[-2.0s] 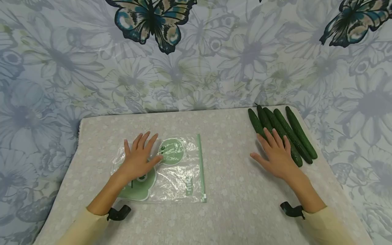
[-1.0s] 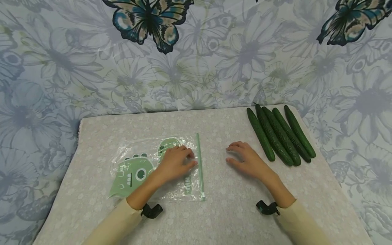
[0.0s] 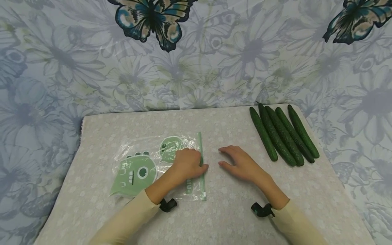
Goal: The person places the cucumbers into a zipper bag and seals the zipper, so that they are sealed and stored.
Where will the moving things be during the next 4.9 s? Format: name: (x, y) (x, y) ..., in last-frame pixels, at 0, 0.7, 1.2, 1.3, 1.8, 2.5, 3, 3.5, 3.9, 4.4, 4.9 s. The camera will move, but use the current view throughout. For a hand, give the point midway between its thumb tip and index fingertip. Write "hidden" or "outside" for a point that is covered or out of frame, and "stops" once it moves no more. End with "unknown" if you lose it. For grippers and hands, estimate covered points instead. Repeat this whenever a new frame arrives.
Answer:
clear zipper bag with green dinosaur print: (160, 167) (159, 166) (158, 165) (158, 165) (161, 159) (162, 155) (164, 156) (167, 156) (167, 155) stops
left hand: (196, 166) (191, 163) (190, 162) (191, 162) (184, 157) (183, 147) (169, 140) (173, 140) (182, 142) stops
right hand: (214, 156) (207, 157) (195, 156) (194, 156) (197, 155) (196, 152) (199, 151) (201, 149) (201, 148) (222, 146) (253, 148)

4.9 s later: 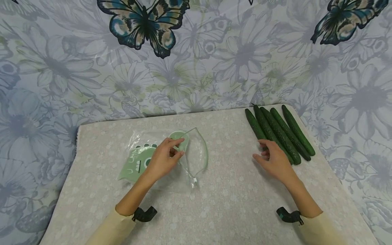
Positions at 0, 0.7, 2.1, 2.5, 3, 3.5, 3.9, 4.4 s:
clear zipper bag with green dinosaur print: (164, 159) (163, 159) (162, 159) (161, 158) (160, 159) (160, 158) (160, 157) (156, 154)
slim green cucumber: (260, 135) (260, 135) (271, 127) (266, 127) (253, 133) (236, 142) (219, 149) (202, 149)
right hand: (251, 148) (266, 156) (283, 136) (284, 136) (277, 139) (261, 143) (241, 148) (224, 146)

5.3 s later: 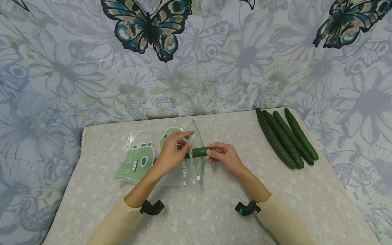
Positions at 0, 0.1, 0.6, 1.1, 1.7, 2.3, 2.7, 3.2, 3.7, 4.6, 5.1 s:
slim green cucumber: (180, 154) (177, 155) (168, 157) (164, 159) (162, 174) stops
curved green cucumber with stem: (274, 141) (274, 141) (274, 141) (274, 141) (274, 141) (274, 141) (274, 141) (274, 141) (274, 140) (279, 136) (284, 133)
left hand: (188, 138) (189, 138) (189, 136) (189, 136) (190, 140) (189, 146) stops
right hand: (201, 150) (198, 150) (189, 154) (186, 157) (189, 166) (207, 158) (245, 156) (279, 158) (284, 163) (292, 150) (302, 143)

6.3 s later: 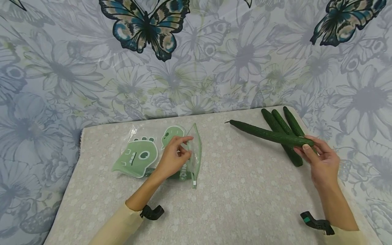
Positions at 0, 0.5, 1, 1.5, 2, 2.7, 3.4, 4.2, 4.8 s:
curved green cucumber with stem: (271, 136) (257, 141) (247, 146) (229, 149) (211, 150) (192, 152) (174, 153) (171, 161) (166, 162)
right hand: (298, 141) (288, 142) (278, 142) (257, 142) (240, 141) (218, 143) (199, 146) (194, 157) (186, 156)

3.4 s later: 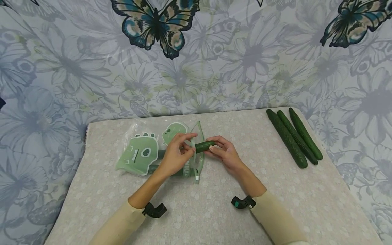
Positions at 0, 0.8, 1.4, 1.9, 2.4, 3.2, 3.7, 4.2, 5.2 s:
curved green cucumber with stem: (179, 151) (175, 159) (170, 159) (166, 161) stops
thick straight green cucumber: (287, 138) (287, 138) (287, 138) (287, 138) (287, 138) (287, 138) (291, 133) (297, 131) (276, 132)
left hand: (191, 142) (193, 141) (193, 141) (190, 141) (176, 144) (174, 145) (174, 145) (175, 144) (178, 143)
right hand: (203, 144) (198, 155) (190, 154) (195, 159) (245, 151) (293, 159) (300, 150) (309, 143) (300, 145)

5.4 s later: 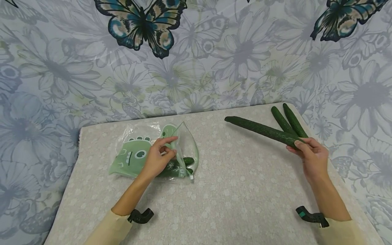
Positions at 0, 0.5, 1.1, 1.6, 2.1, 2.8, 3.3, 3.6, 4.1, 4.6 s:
thick straight green cucumber: (265, 130) (252, 134) (237, 140) (220, 144) (204, 147) (188, 148) (178, 149) (173, 148) (168, 149) (167, 151)
right hand: (290, 141) (281, 142) (265, 143) (246, 144) (230, 148) (211, 148) (200, 147) (196, 147) (188, 148) (189, 150)

